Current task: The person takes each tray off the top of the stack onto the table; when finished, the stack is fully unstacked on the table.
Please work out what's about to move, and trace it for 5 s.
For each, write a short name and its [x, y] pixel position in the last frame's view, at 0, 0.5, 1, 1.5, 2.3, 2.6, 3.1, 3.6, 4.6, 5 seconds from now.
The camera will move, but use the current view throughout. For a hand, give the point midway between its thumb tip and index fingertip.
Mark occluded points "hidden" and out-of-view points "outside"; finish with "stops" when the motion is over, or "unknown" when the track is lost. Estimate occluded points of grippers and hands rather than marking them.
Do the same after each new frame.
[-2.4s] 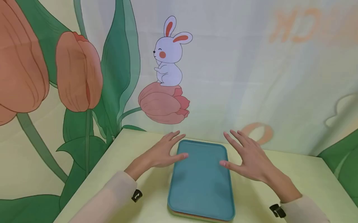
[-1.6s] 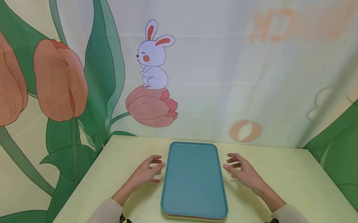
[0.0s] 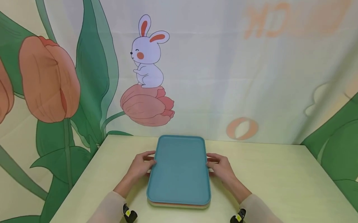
teal tray: [180, 168] [171, 166] [171, 166] [171, 166] [169, 165] [165, 165] [134, 161] [123, 161] [122, 164] [124, 165]
light green tray: [178, 207] [168, 203] [168, 203] [167, 203] [172, 204] stops
left hand: [157, 153] [150, 152] [150, 151] [149, 157] [148, 155] [144, 155] [115, 151] [104, 151] [105, 155] [106, 156]
right hand: [205, 155] [196, 153] [196, 153] [196, 154] [196, 153] [196, 154] [195, 154] [196, 155] [200, 156] [200, 157]

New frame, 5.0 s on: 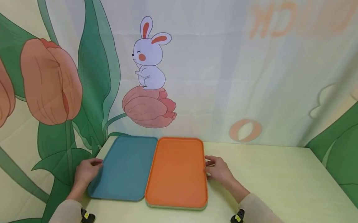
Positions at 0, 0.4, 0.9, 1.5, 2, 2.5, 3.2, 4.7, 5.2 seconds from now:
orange tray: [178, 171] [178, 171] [177, 171] [178, 170] [178, 169] [196, 164] [238, 170] [235, 175] [235, 175]
left hand: [108, 158] [125, 152] [156, 156] [156, 158] [154, 156] [156, 159] stops
right hand: [202, 159] [202, 162] [202, 164] [202, 160] [201, 159] [218, 154] [254, 162] [238, 160] [204, 161]

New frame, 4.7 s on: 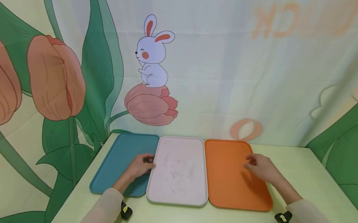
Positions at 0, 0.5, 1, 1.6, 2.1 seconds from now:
right hand: [239, 158] [205, 159] [202, 161] stops

